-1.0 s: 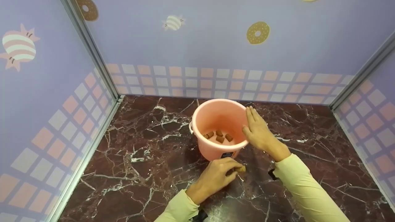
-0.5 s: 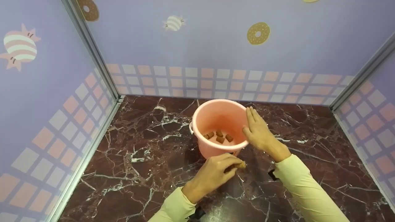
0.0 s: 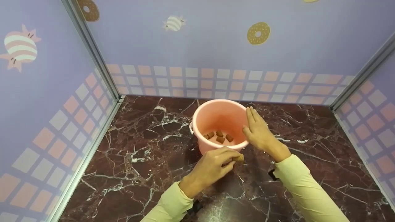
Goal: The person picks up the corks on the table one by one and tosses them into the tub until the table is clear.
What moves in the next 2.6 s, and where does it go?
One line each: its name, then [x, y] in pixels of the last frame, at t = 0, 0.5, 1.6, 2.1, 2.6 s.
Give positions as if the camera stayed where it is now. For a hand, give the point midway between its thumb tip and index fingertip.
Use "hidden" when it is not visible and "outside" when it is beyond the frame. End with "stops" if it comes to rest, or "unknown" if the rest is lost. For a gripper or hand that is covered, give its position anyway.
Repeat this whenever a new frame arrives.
small brown cork: [239, 158] [238, 152] [226, 134] [221, 130] [221, 130]
left hand: [236, 156] [235, 151] [222, 133] [218, 129] [217, 128]

